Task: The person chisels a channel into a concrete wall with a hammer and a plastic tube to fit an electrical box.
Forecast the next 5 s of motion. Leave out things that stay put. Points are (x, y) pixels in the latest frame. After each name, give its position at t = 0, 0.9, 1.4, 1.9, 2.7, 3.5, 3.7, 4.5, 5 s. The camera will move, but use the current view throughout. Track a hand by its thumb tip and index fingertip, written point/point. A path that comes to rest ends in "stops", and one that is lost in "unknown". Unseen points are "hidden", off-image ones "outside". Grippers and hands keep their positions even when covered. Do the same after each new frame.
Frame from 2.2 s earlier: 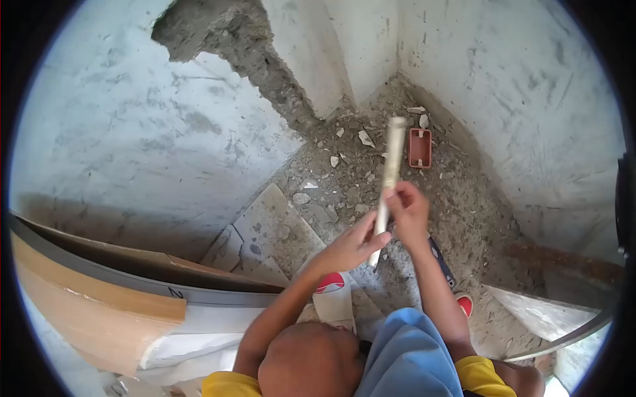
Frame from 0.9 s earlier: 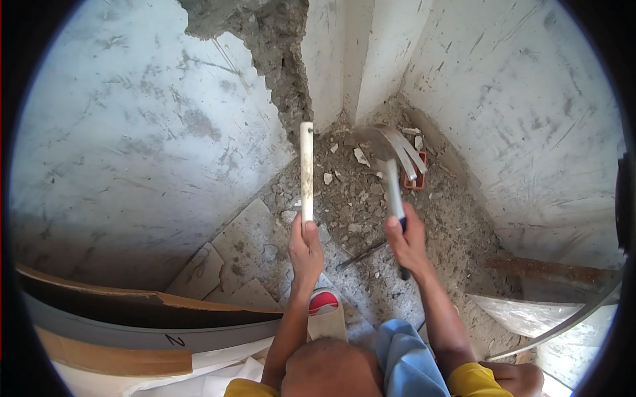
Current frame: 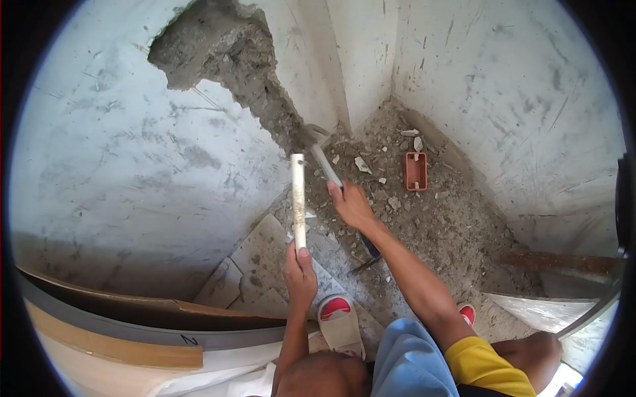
white plastic tube: (299, 216) (294, 191) (302, 186) (354, 236) (268, 173) (250, 148) (249, 142) (281, 162) (253, 156)
claw hammer with blue grip: (338, 187) (342, 183) (362, 174) (397, 185) (410, 182) (289, 144) (357, 101) (490, 226) (469, 207)
left hand: (302, 249)/(299, 239) (296, 211)/(293, 204) (304, 197)/(314, 187) (346, 264)/(349, 265) (273, 211)/(266, 199) (259, 179)/(255, 165) (255, 174)/(256, 164) (281, 198)/(267, 179) (264, 192)/(251, 170)
right hand: (331, 183)/(339, 189) (350, 191)/(343, 193) (367, 184)/(356, 190) (386, 193)/(375, 193) (387, 186)/(361, 195) (312, 139)/(326, 152) (375, 95)/(361, 148) (415, 173)/(395, 199) (387, 176)/(377, 194)

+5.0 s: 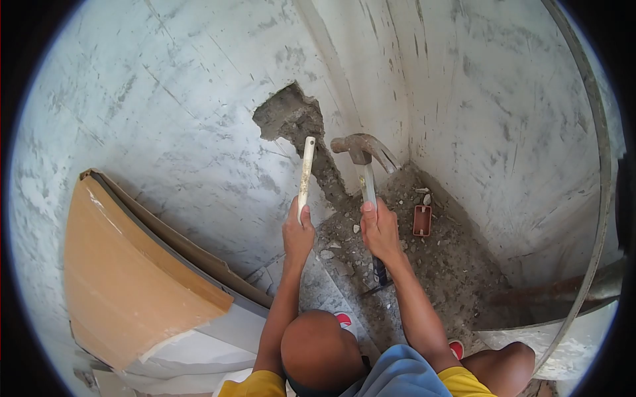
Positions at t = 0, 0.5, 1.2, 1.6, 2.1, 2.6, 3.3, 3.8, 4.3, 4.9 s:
white plastic tube: (303, 187) (303, 186) (319, 191) (308, 178) (307, 176) (311, 175) (312, 177) (310, 180) (316, 191) (315, 189)
claw hammer with blue grip: (370, 198) (357, 196) (382, 196) (360, 182) (350, 169) (360, 179) (338, 145) (345, 146) (362, 191) (358, 187)
left hand: (306, 207)/(300, 195) (305, 205)/(300, 192) (317, 201)/(326, 197) (310, 194)/(310, 185) (309, 194)/(306, 184) (305, 168)/(316, 168) (313, 183)/(320, 183) (309, 185)/(321, 185) (316, 205)/(312, 198) (315, 201)/(318, 201)
right hand: (367, 202)/(367, 216) (347, 200)/(350, 208) (384, 191)/(373, 207) (359, 184)/(356, 198) (342, 161)/(346, 181) (352, 169)/(358, 185) (327, 153)/(337, 167) (334, 149)/(342, 169) (356, 185)/(360, 204) (353, 189)/(358, 201)

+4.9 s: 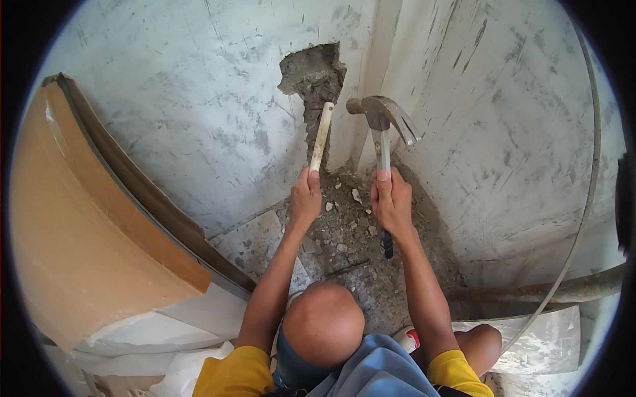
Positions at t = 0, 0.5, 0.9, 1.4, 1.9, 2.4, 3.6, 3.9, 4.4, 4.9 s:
white plastic tube: (317, 159) (315, 158) (316, 156) (318, 158) (327, 190) (316, 165) (329, 194) (339, 228) (319, 170) (313, 165)
claw hammer with blue grip: (384, 169) (366, 157) (359, 158) (363, 154) (393, 196) (383, 190) (398, 187) (390, 191) (380, 180) (392, 174)
left hand: (316, 171)/(315, 172) (314, 166)/(315, 165) (316, 165)/(320, 174) (311, 156)/(325, 157) (324, 200)/(327, 203) (314, 176)/(314, 175) (324, 211)/(320, 199) (335, 244)/(334, 236) (319, 180)/(320, 177) (313, 175)/(314, 172)
right hand: (385, 170)/(374, 182) (359, 149)/(358, 164) (352, 145)/(356, 159) (355, 140)/(359, 157) (399, 194)/(379, 203) (388, 190)/(370, 203) (395, 183)/(386, 198) (377, 192)/(377, 198) (390, 176)/(364, 189) (384, 173)/(366, 177)

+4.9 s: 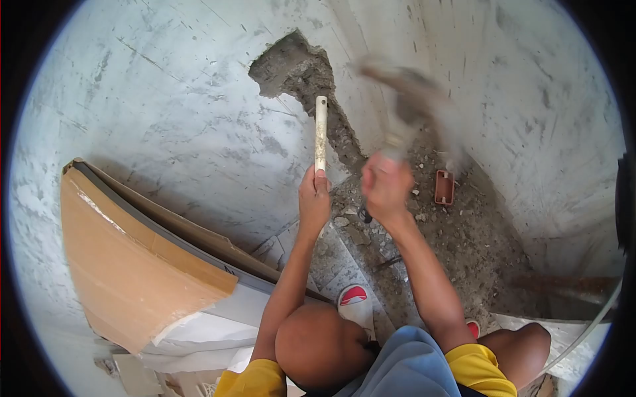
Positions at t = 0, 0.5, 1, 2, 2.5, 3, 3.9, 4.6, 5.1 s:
white plastic tube: (320, 159) (318, 160) (327, 185) (316, 157) (326, 163) (360, 212) (339, 179) (337, 171) (333, 173)
claw hammer with blue grip: (392, 151) (364, 153) (363, 167) (408, 161) (388, 168) (408, 180) (403, 196) (381, 186) (380, 179)
left hand: (320, 170)/(326, 165) (320, 170)/(327, 166) (320, 177)/(329, 174) (318, 170)/(311, 156) (324, 172)/(333, 166) (349, 235)/(347, 224) (341, 193)/(335, 184) (335, 186)/(331, 174) (334, 184)/(331, 176)
right hand: (374, 154)/(367, 160) (362, 160)/(366, 160) (358, 159)/(364, 175) (405, 173)/(383, 179) (384, 162)/(379, 180) (402, 177)/(392, 193) (407, 195)/(393, 208) (380, 176)/(376, 189) (378, 169)/(378, 181)

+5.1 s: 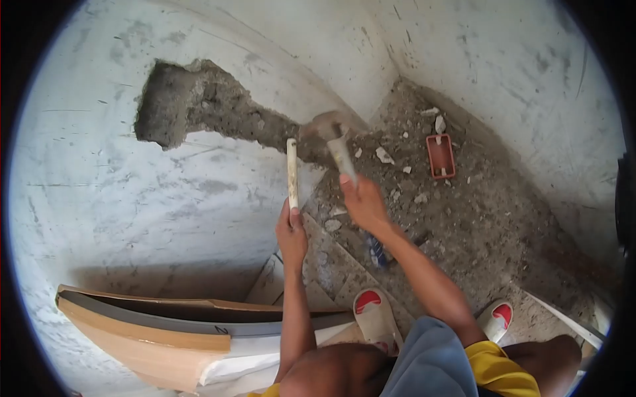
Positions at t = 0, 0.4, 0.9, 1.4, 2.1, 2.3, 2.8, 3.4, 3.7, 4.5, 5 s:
white plastic tube: (293, 189) (294, 188) (312, 195) (278, 177) (277, 179) (280, 181) (298, 189) (289, 182) (291, 181) (270, 223) (306, 211)
claw hammer with blue grip: (350, 181) (341, 198) (378, 187) (353, 176) (308, 158) (334, 165) (378, 184) (313, 183) (342, 177) (329, 170) (364, 186)
left hand: (297, 203)/(294, 192) (299, 207)/(296, 196) (315, 218)/(304, 201) (282, 199)/(271, 183) (284, 196)/(279, 180) (290, 200)/(273, 186) (302, 206)/(294, 192) (295, 197)/(284, 184) (295, 197)/(287, 183) (272, 243)/(288, 225) (304, 232)/(311, 221)
right hand: (340, 172)/(349, 182) (340, 174)/(333, 196) (377, 175)/(370, 197) (343, 188)/(351, 198) (283, 181)/(304, 181) (319, 165)/(339, 174) (375, 180)/(374, 201) (305, 187)/(322, 183) (318, 191)/(328, 194) (312, 169)/(329, 167) (350, 183)/(363, 187)

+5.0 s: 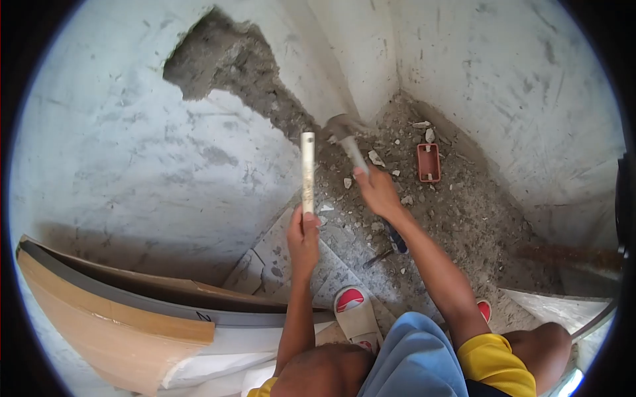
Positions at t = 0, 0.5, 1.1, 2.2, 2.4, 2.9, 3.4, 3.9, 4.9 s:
white plastic tube: (308, 194) (307, 173) (330, 199) (311, 178) (312, 176) (312, 184) (305, 183) (311, 186) (305, 186)
claw hammer with blue grip: (365, 177) (376, 166) (345, 170) (359, 174) (384, 156) (371, 176) (356, 175) (373, 175) (382, 166)
left hand: (305, 214)/(310, 205) (307, 185)/(312, 180) (318, 195)/(332, 188) (315, 188)/(313, 179) (314, 189)/(313, 182) (314, 196)/(310, 188) (306, 192)/(303, 186) (313, 200)/(306, 192) (307, 199)/(306, 193)
right hand: (354, 171)/(361, 179) (371, 166)/(373, 177) (336, 172)/(348, 175) (349, 161)/(358, 175) (374, 158)/(367, 174) (367, 174)/(363, 188) (351, 168)/(355, 182) (369, 173)/(367, 190) (370, 169)/(362, 186)

